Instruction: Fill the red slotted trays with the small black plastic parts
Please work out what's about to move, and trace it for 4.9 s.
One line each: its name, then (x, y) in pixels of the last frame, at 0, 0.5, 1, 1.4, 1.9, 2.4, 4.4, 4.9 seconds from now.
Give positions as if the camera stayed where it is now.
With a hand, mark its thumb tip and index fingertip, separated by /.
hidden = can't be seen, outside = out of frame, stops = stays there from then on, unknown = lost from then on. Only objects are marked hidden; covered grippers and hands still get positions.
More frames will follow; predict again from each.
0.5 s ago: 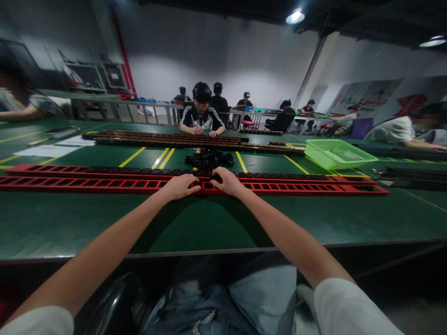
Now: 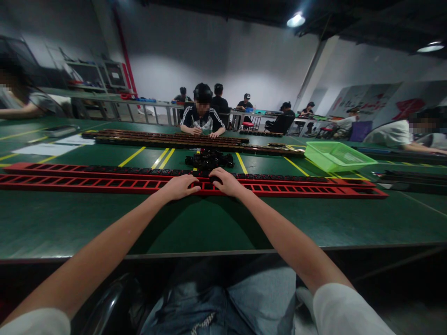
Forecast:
pile of small black plastic parts: (209, 161) (209, 161) (209, 161) (209, 161) (209, 161) (209, 161) (214, 168) (214, 169)
left hand: (200, 187)/(198, 183) (200, 187)/(198, 183) (200, 187)/(199, 184) (200, 187)/(198, 184) (200, 187)/(199, 184) (200, 187)/(199, 184) (213, 159)/(211, 161) (196, 169)/(195, 169)
right hand: (213, 182)/(207, 177) (212, 183)/(209, 177) (210, 185)/(206, 179) (208, 190)/(207, 180) (209, 184)/(205, 177) (208, 184)/(204, 179) (220, 162)/(222, 159) (238, 171)/(238, 170)

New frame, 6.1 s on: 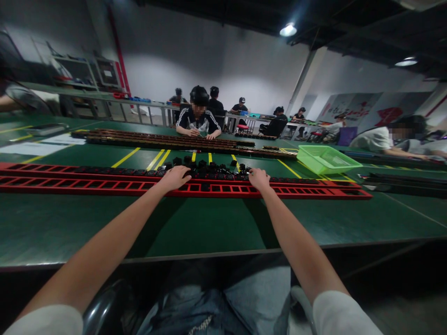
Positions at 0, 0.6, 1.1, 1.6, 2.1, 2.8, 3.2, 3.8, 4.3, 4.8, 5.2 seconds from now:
long red slotted tray: (212, 189) (212, 189) (212, 189) (212, 189) (211, 189) (197, 187) (181, 185) stops
left hand: (190, 176)/(190, 170) (190, 176)/(190, 170) (190, 176)/(190, 170) (190, 178)/(190, 170) (192, 185)/(195, 174) (174, 185)/(187, 173) (159, 182)/(174, 171) (167, 174)/(173, 171) (170, 174)/(174, 171) stops
right hand: (251, 174)/(248, 172) (234, 178)/(231, 175) (237, 174)/(236, 171) (234, 178)/(233, 176) (233, 178)/(233, 176) (235, 175)/(234, 176) (235, 176)/(232, 175) (234, 175)/(233, 176) (241, 171)/(237, 170) (243, 171)/(239, 172) (242, 174)/(237, 169)

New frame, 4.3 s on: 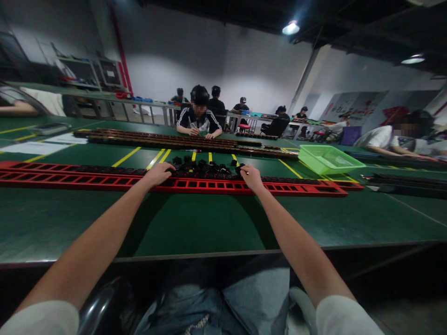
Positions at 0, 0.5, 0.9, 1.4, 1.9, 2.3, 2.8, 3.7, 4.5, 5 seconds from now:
small black plastic part: hidden hidden (239, 172) (238, 173) (228, 176) (226, 180) (225, 181) (225, 184) (221, 185) (221, 185)
small black plastic part: hidden hidden hidden hidden hidden hidden hidden hidden (253, 169) (242, 171)
right hand: (241, 171)/(237, 170) (243, 170)/(240, 171) (242, 174)/(237, 169) (238, 176)/(235, 169) (223, 177)/(225, 177) (220, 185)/(224, 181) (219, 186)/(223, 182) (220, 185)/(219, 186) (252, 172)/(251, 168) (238, 173)/(239, 168)

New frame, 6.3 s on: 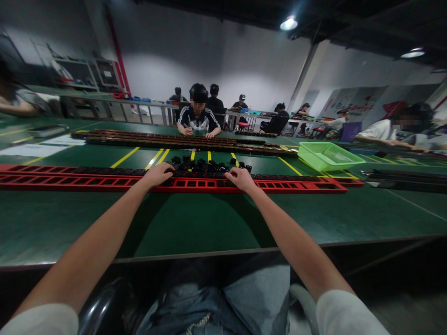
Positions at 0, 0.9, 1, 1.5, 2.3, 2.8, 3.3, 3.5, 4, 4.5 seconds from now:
small black plastic part: hidden hidden hidden hidden hidden (244, 170) (244, 166) (241, 169) (236, 178) (236, 181)
right hand: (225, 174)/(229, 179) (222, 174)/(229, 181) (222, 174)/(229, 182) (224, 173)/(230, 180) (243, 171)/(243, 172) (245, 170)/(244, 172) (245, 169)/(241, 162) (240, 171)/(237, 165) (233, 175)/(236, 180) (234, 175)/(236, 180)

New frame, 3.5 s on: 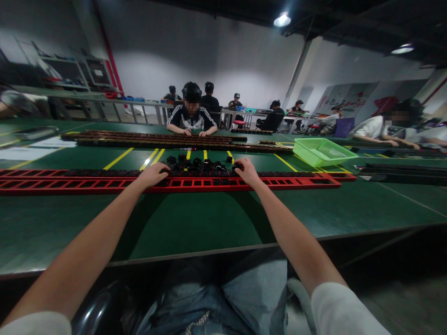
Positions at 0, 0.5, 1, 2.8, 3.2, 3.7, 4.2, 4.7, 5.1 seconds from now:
small black plastic part: (237, 167) (232, 176) (233, 179) stops
right hand: (236, 169)/(233, 163) (229, 174)/(232, 178) (230, 173)/(233, 178) (242, 168)/(243, 172) (241, 168)/(241, 172) (244, 168)/(243, 165) (245, 168)/(246, 158) (246, 167)/(244, 161) (241, 172)/(237, 163)

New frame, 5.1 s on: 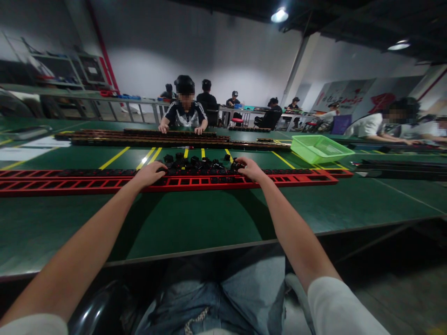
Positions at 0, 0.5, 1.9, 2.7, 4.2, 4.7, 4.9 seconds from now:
small black plastic part: (240, 166) (239, 172) (240, 177) stops
small black plastic part: hidden hidden hidden (165, 162) (181, 173) (183, 173) (184, 175)
left hand: (165, 172)/(167, 170) (164, 172)/(167, 170) (169, 169)/(171, 166) (166, 164)/(169, 161) (181, 176)/(180, 178) (181, 174)/(183, 177) (181, 175)/(184, 177)
right hand: (239, 170)/(235, 161) (242, 177)/(234, 173) (240, 170)/(237, 171) stops

